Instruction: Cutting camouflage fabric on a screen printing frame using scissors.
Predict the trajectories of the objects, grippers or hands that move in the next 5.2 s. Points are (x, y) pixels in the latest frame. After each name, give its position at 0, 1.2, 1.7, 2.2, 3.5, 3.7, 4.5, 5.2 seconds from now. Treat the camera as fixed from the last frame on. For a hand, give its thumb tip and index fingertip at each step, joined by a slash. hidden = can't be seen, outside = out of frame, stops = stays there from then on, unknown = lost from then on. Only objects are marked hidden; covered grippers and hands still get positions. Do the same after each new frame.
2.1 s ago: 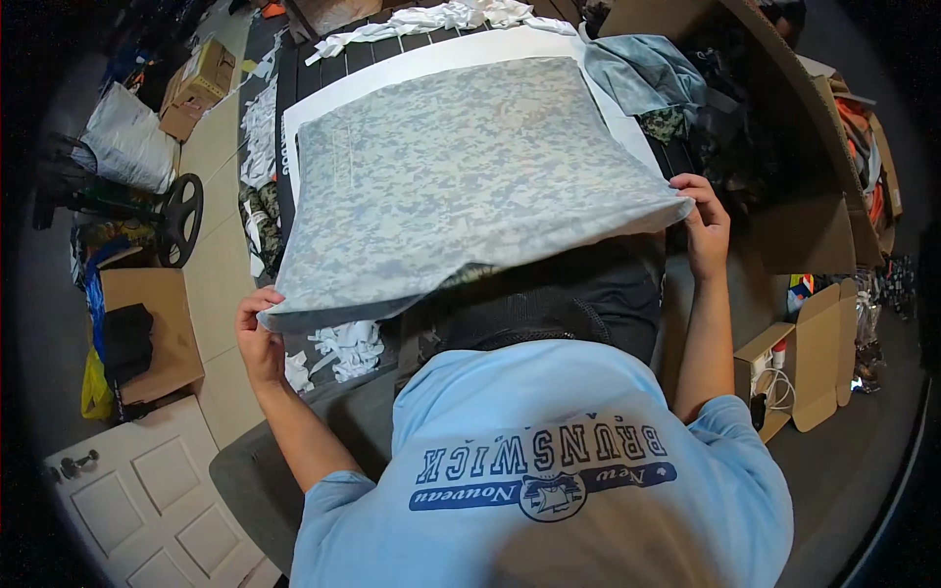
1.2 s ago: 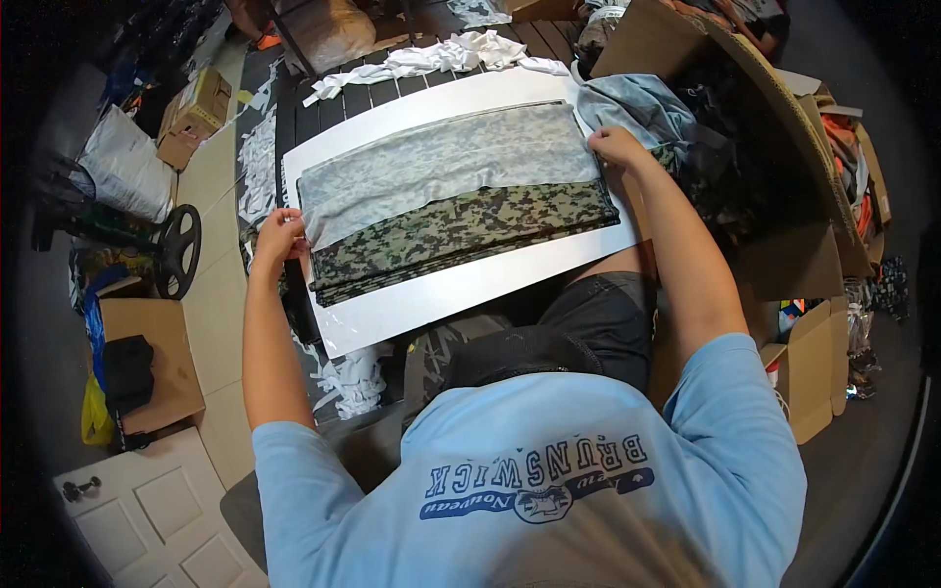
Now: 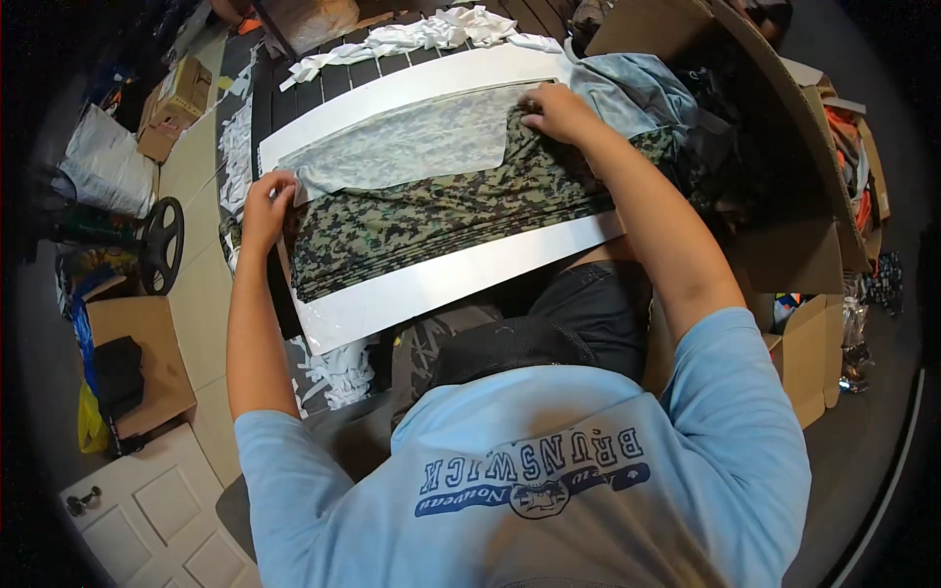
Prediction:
camouflage fabric piece: (419, 154) (455, 192) (462, 193) (467, 194) (439, 202) stops
camouflage fabric piece: (635, 97) (635, 97) (635, 97) (635, 97) (635, 97) (651, 111) (653, 323) (602, 318)
left hand: (293, 184)/(291, 173) (315, 281)/(312, 274) (316, 284)/(314, 278) (314, 286)/(312, 280) (417, 302)/(415, 271) (437, 332)/(440, 306) (556, 324)/(561, 310) (494, 306)/(531, 304)
right hand: (522, 111)/(521, 98) (603, 186)/(609, 188) (601, 177)/(603, 179) (611, 182)/(614, 185) (658, 167)/(651, 157) (662, 169)/(658, 158) (751, 427)/(772, 410) (662, 319)/(643, 309)

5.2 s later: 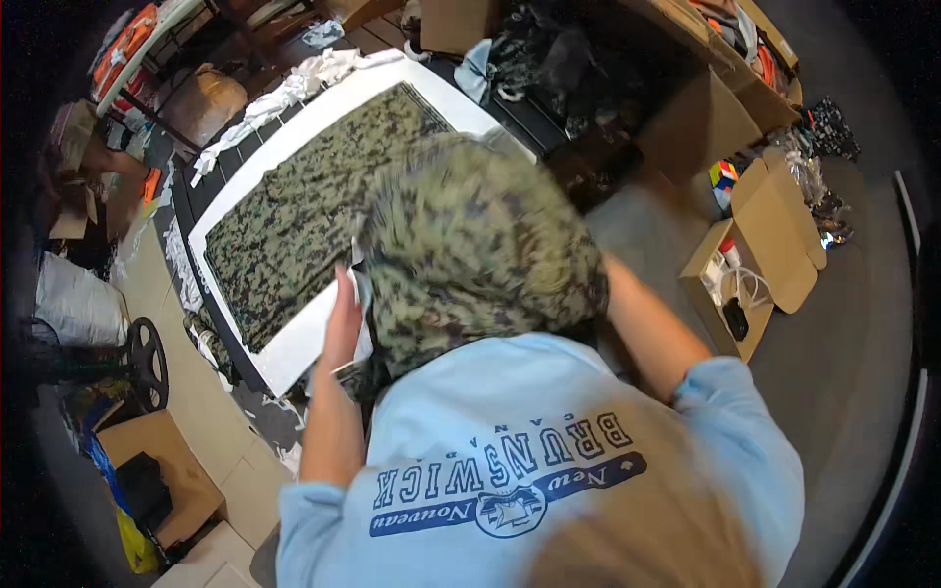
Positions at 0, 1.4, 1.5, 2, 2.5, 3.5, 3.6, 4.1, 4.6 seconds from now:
camouflage fabric piece: (478, 250) (394, 273) (399, 265) (315, 163) (389, 233) (401, 226) (436, 247) (436, 298) (303, 156)
left hand: (348, 264)/(398, 260) (268, 337)/(291, 320) (286, 329)/(304, 314) (139, 261)/(166, 235) (259, 308)/(276, 296) (240, 340)/(256, 335) (323, 361)/(314, 360) (369, 323)/(380, 294) (74, 207)/(76, 191)
right hand: (541, 228)/(526, 230) (523, 166)/(504, 179) (516, 161)/(497, 175) (515, 18)/(480, 29) (531, 176)/(512, 184) (586, 166)/(566, 157) (576, 195)/(562, 187) (528, 270)/(506, 258) outside

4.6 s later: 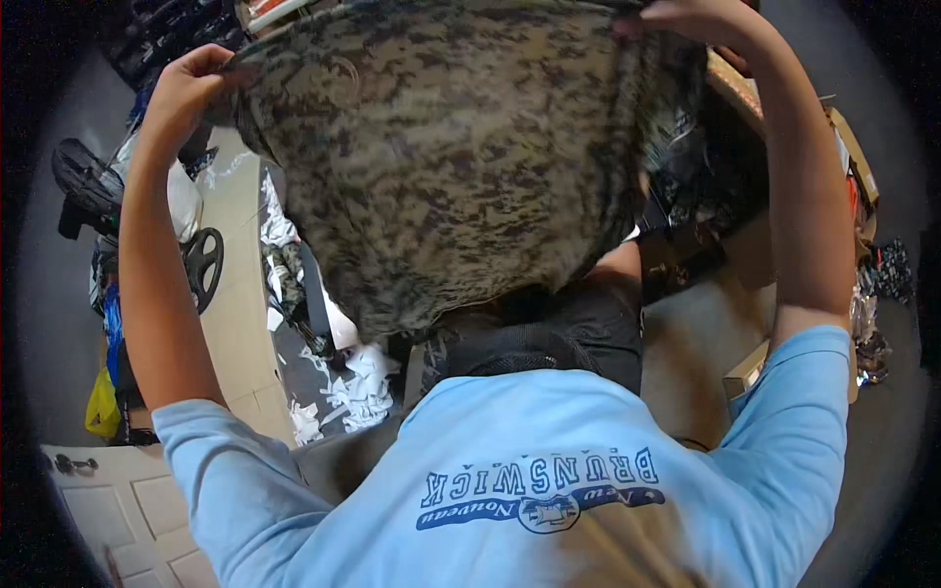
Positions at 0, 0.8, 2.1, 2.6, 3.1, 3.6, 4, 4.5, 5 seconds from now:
camouflage fabric piece: (456, 154) (420, 112) (435, 227) (442, 210) (443, 212) (431, 222) (437, 223) (405, 174) (391, 89)
left hand: (230, 88)/(238, 77) (142, 132)/(148, 108) (278, 253)/(283, 246) (304, 195)/(304, 195) (325, 219)/(318, 221) (341, 285)/(340, 281) (329, 264)/(330, 260) (253, 182)/(253, 175) (218, 118)/(220, 114)
right hand: (636, 26)/(628, 21) (685, 43)/(672, 29) (594, 168)/(589, 165) (554, 143)/(559, 141) (560, 161)/(564, 149) (404, 253)/(397, 245) (406, 236)/(406, 231) (562, 99)/(535, 78) (588, 29)/(572, 19)

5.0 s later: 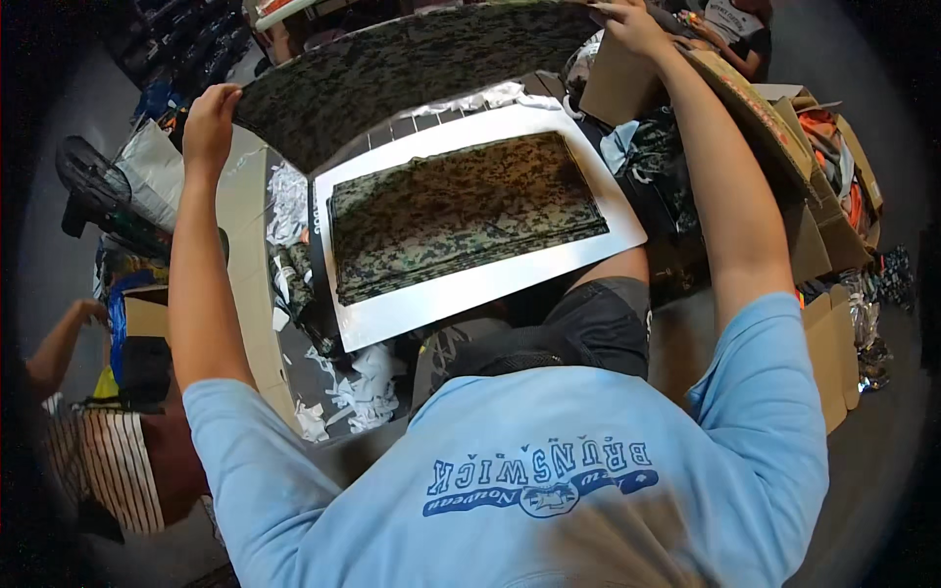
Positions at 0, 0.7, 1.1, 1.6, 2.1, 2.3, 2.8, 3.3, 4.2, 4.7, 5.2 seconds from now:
camouflage fabric piece: (419, 66) (466, 199) (467, 197) (477, 198) stops
camouflage fabric piece with white edge: (632, 147) (632, 147) (632, 147) (632, 147) (632, 147) (635, 133) (633, 125) (600, 227) (580, 292) (616, 306) (634, 335)
left hand: (235, 94)/(237, 90) (343, 273)/(346, 266) (358, 269)/(359, 266) (391, 224)/(380, 202) (381, 226)/(364, 205) (381, 229)/(365, 208) (390, 188)/(373, 179) (487, 247)/(485, 263) (389, 294)/(406, 295) (503, 264)/(488, 259) (603, 364)/(633, 321)
right hand: (609, 24)/(593, 14) (611, 211)/(595, 192) (606, 206)/(585, 180) (506, 193)/(514, 170) (547, 177)/(554, 155) (615, 149)/(632, 145) (569, 119)/(570, 121) (520, 280)/(519, 268) (676, 297)/(669, 289) (648, 404)/(658, 393) (639, 412)/(655, 401)

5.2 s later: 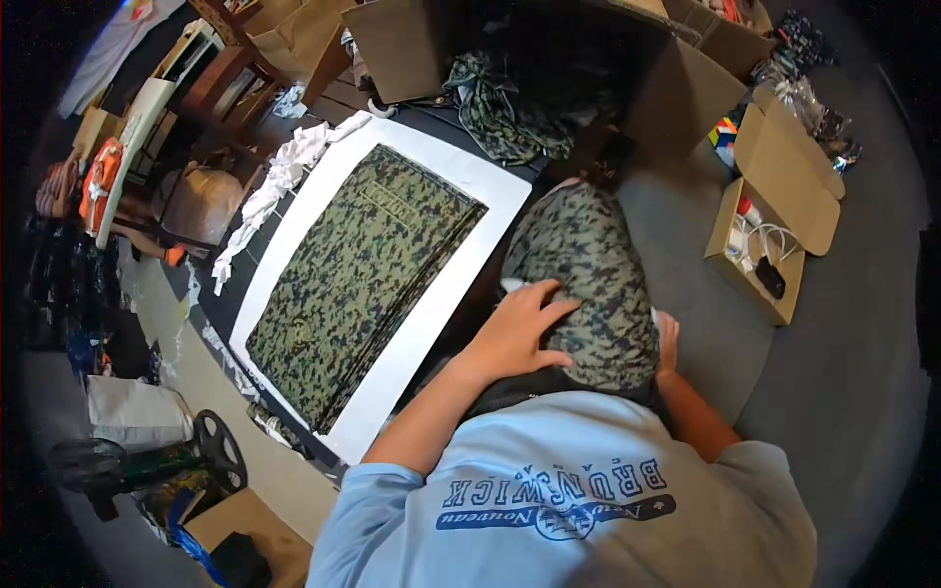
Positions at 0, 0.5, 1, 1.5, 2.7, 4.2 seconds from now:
camouflage fabric piece with white edge: (581, 287) (588, 301) (591, 304) (599, 299) (569, 269) (488, 222)
left hand: (565, 349)/(567, 291) (560, 317)/(555, 280) (521, 228)/(515, 231) (471, 278)/(469, 274) (536, 289)/(514, 254) (581, 284)/(580, 235)
right hand: (637, 333)/(645, 313) (640, 329)/(642, 309) (634, 331)/(639, 314) (662, 314)/(653, 309) (639, 267)/(635, 246) (438, 110)/(437, 107)

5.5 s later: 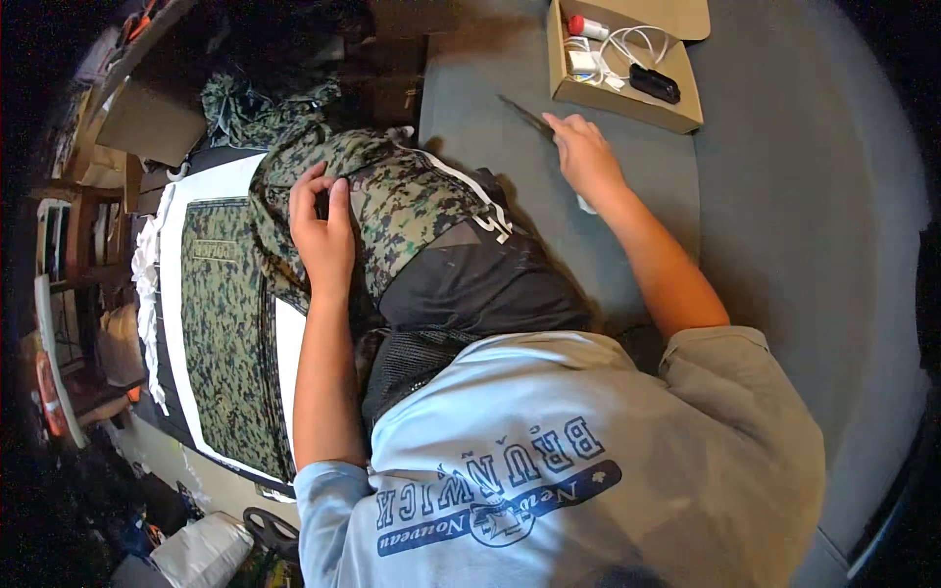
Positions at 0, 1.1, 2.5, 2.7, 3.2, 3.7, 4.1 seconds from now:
camouflage fabric piece with white edge: (375, 206) (327, 184) (322, 191) (323, 189) (349, 175) stops
large scissors with white-wrapped handle: (551, 135) (526, 170) (496, 248) (492, 249) (493, 251) (481, 242) (480, 242)
left hand: (345, 189)/(329, 171) (380, 196)/(368, 162) (383, 201)/(370, 178) (385, 202)/(370, 178) (388, 203)/(372, 181) (392, 204)/(381, 188) (392, 207)/(381, 188)
right hand: (563, 143)/(552, 117) (568, 219)/(563, 222) (552, 310)/(542, 303) (552, 313)/(541, 305) (550, 321)/(541, 311) (540, 313)/(532, 302) (537, 317)/(531, 305)

